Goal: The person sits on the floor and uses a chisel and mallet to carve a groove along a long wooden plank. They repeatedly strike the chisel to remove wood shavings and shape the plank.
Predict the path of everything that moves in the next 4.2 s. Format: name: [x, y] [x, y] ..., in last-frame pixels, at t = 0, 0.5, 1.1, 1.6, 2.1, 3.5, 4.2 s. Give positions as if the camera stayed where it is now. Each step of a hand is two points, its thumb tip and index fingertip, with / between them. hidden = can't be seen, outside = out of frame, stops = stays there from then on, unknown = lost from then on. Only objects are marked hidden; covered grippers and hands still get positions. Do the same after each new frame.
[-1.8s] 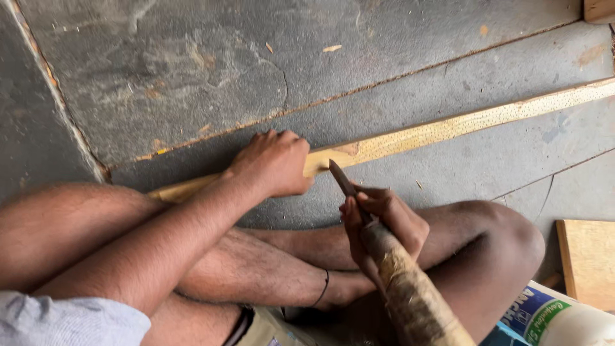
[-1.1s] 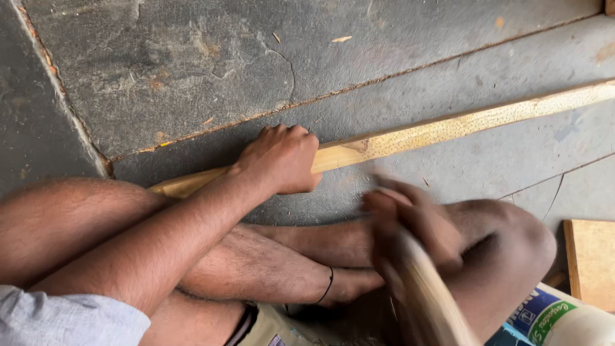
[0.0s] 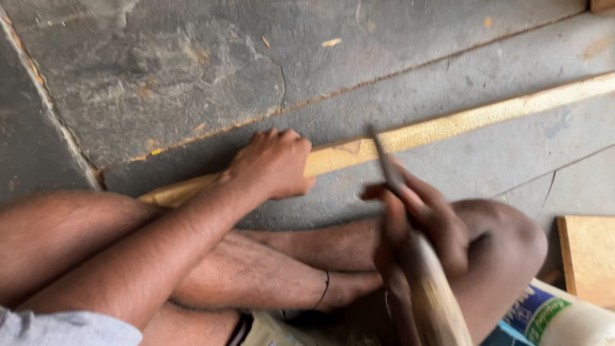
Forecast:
wooden-handled chisel: [419, 258] [432, 280] [386, 237] [422, 261] [422, 258] [407, 232] [398, 229]
right hand: [385, 190]/[392, 192] [379, 187]/[387, 189] [361, 188]/[369, 190] [386, 202]/[393, 195] [383, 194]/[389, 198] [383, 184]/[389, 184] [372, 175]/[381, 177]

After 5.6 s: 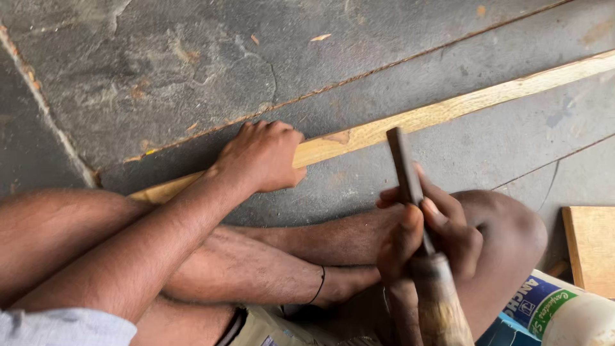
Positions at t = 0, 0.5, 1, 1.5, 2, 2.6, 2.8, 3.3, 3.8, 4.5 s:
wooden-handled chisel: [430, 273] [387, 229] [386, 224] [413, 242] [423, 240] [389, 212] [417, 242] [387, 222] [397, 225] [395, 224]
left hand: [294, 169]/[287, 156] [296, 172]/[290, 154] [294, 173]/[287, 158] [295, 169]/[286, 156] [295, 169]/[290, 152] [293, 168]/[289, 146] [296, 166]/[290, 146] [291, 169]/[286, 149] [292, 166]/[286, 151] [294, 165]/[292, 141]
right hand: [394, 198]/[401, 192] [364, 179]/[372, 182] [365, 176]/[373, 177] [381, 179]/[391, 181] [379, 171]/[383, 168] [363, 166]/[373, 169] [372, 172]/[381, 174] [364, 173]/[374, 175] [371, 183]/[380, 182] [369, 173]/[379, 176]

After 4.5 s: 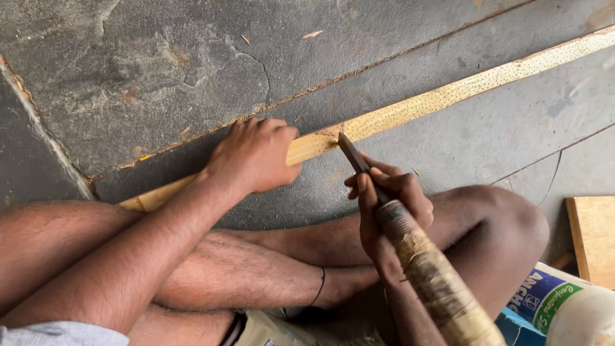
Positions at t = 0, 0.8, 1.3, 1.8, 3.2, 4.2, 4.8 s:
wooden-handled chisel: [396, 220] [396, 208] [447, 194] [445, 201] hidden [441, 196] [418, 197]
long wooden plank: [406, 111] [410, 108] [427, 93] [447, 78] [480, 83] stops
left hand: [293, 161]/[291, 137] [291, 160]/[286, 142] [314, 144]/[310, 129] [324, 128]/[323, 114] outside [305, 72]/[302, 74] [311, 77]/[305, 79]
right hand: [369, 169]/[379, 172] [370, 160]/[379, 162] [409, 160]/[439, 146] [410, 162]/[435, 144] outside [404, 149]/[413, 147] [380, 151]/[395, 156]

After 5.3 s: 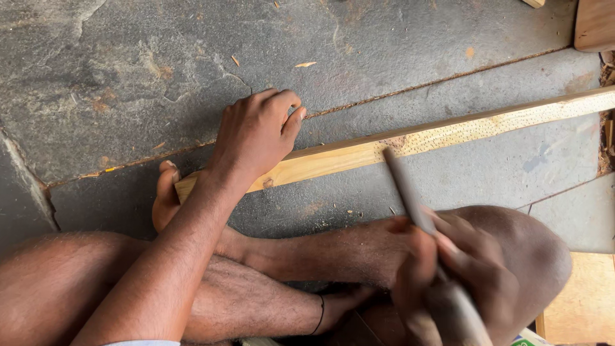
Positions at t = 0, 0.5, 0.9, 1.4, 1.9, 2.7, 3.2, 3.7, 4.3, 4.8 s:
wooden-handled chisel: [450, 303] [452, 303] [450, 303] [402, 239] [396, 240] [398, 241] [406, 255] [440, 289] [397, 246] [425, 259]
left hand: [302, 111]/[294, 113] [301, 109]/[292, 115] [301, 108]/[288, 115] [299, 108]/[286, 118] [298, 107]/[285, 116] [296, 104]/[285, 112] [294, 102]/[287, 108] [294, 104]/[287, 105] [295, 103]/[288, 103] [295, 104]/[290, 100]
right hand: [371, 200]/[384, 209] [403, 213]/[414, 220] [402, 202]/[413, 202] [383, 191]/[394, 185] [372, 180]/[381, 185] [373, 190]/[385, 192] [381, 197]/[391, 200] [398, 205]/[407, 205] [372, 191]/[382, 197] [399, 202]/[408, 205]

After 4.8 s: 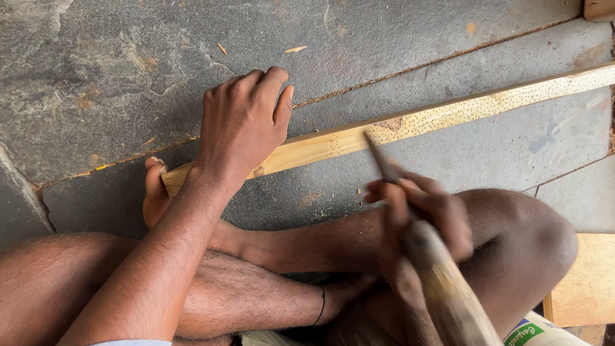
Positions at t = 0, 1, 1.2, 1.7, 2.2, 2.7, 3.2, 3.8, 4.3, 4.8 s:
wooden-handled chisel: [424, 244] [403, 224] [440, 260] [406, 217] [414, 216] [447, 270] [405, 223] [432, 246] [459, 250] [453, 233]
left hand: [287, 89]/[281, 85] [289, 85]/[280, 83] [289, 83]/[282, 79] [291, 82]/[284, 76] [289, 82]/[282, 76] [289, 83]/[283, 76] [289, 85]/[283, 75] [287, 85]/[281, 74] [315, 121]/[308, 86] [312, 173]/[316, 117]
right hand: [396, 186]/[406, 190] [377, 168]/[388, 176] [404, 175]/[411, 181] [386, 163]/[398, 169] [392, 164]/[402, 168] [411, 181]/[422, 181] [383, 174]/[397, 176] [401, 188]/[416, 186] [427, 183]/[443, 183] [409, 187]/[429, 180]

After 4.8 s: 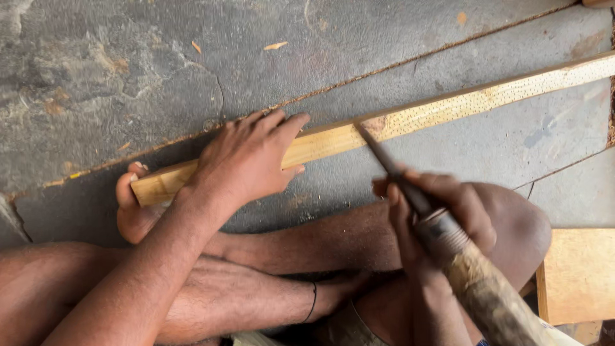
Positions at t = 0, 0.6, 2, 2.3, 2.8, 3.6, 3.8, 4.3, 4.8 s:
wooden-handled chisel: [442, 235] [429, 263] [446, 282] [418, 249] [443, 277] [425, 249] [396, 228] [402, 238] [426, 257]
long wooden plank: [440, 111] [428, 111] [433, 109] [433, 109] [430, 111] [425, 113] [426, 110] [427, 117] [433, 111]
left hand: [299, 174]/[301, 115] [296, 173]/[296, 120] [296, 169]/[293, 123] [296, 170]/[290, 125] [295, 172]/[292, 125] [291, 173]/[288, 130] [294, 169]/[292, 126] stops
right hand: [396, 188]/[416, 180] [395, 201]/[411, 210] [407, 199]/[419, 207] [381, 187]/[396, 195] [415, 196]/[435, 199] [383, 186]/[398, 193] [390, 189]/[404, 196] [373, 183]/[385, 186] [392, 191]/[404, 199]

